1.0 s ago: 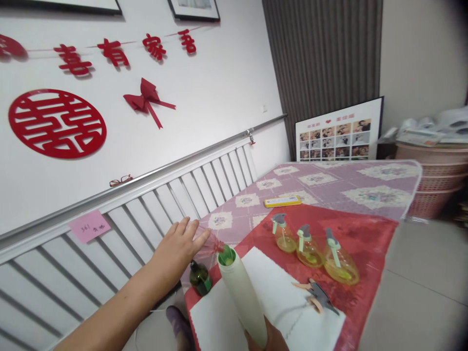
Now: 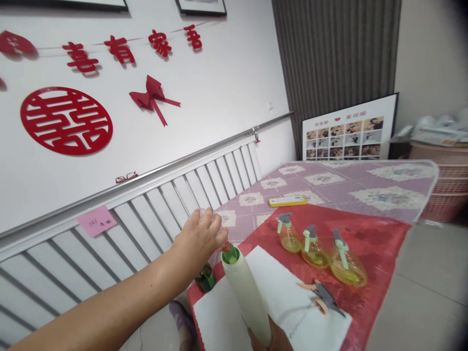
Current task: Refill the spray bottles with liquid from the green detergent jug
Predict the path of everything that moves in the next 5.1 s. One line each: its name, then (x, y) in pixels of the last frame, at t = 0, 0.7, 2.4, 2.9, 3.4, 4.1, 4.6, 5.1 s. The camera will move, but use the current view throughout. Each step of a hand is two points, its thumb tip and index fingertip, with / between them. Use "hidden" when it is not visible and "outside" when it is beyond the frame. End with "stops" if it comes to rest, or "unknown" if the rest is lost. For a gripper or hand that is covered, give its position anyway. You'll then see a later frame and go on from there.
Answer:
pale green detergent jug: hidden (247, 298) (236, 303) stops
clear pink spray bottle: (216, 237) (194, 260) hidden (231, 348) (230, 347) (232, 348) stops
grey and peach spray head: (323, 295) (323, 295) (311, 292) (346, 284) (286, 275) (205, 264) (190, 293) (192, 306)
left hand: (208, 240)/(223, 228) (188, 273)/(188, 243) unknown

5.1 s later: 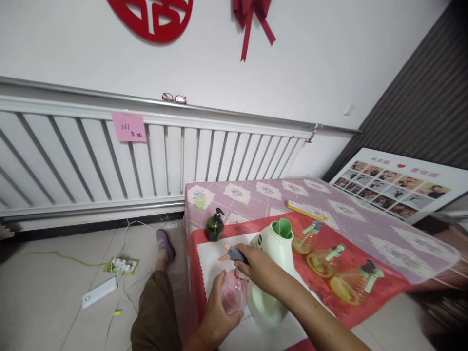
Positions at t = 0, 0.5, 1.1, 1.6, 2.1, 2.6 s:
right hand: (238, 262)/(234, 260) (240, 264)/(237, 264) (240, 269)/(237, 270) (235, 266)/(233, 248) (238, 268)/(232, 270) (240, 270)/(236, 258)

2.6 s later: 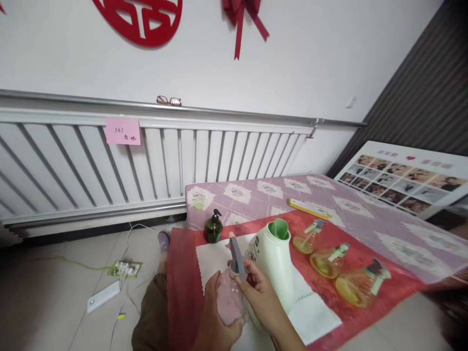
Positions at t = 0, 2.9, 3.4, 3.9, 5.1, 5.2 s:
pale green detergent jug: (273, 268) hidden (275, 277) (307, 276) stops
clear pink spray bottle: (230, 297) (200, 283) (197, 281) (209, 281) (247, 240) (244, 232)
grey and peach spray head: (237, 258) (200, 253) (193, 253) (208, 247) (260, 226) (254, 218)
left hand: (233, 320)/(216, 274) (208, 290)/(187, 269) (205, 290)/(184, 270) (221, 289)/(201, 264) (233, 282)/(227, 259) (231, 282)/(227, 263)

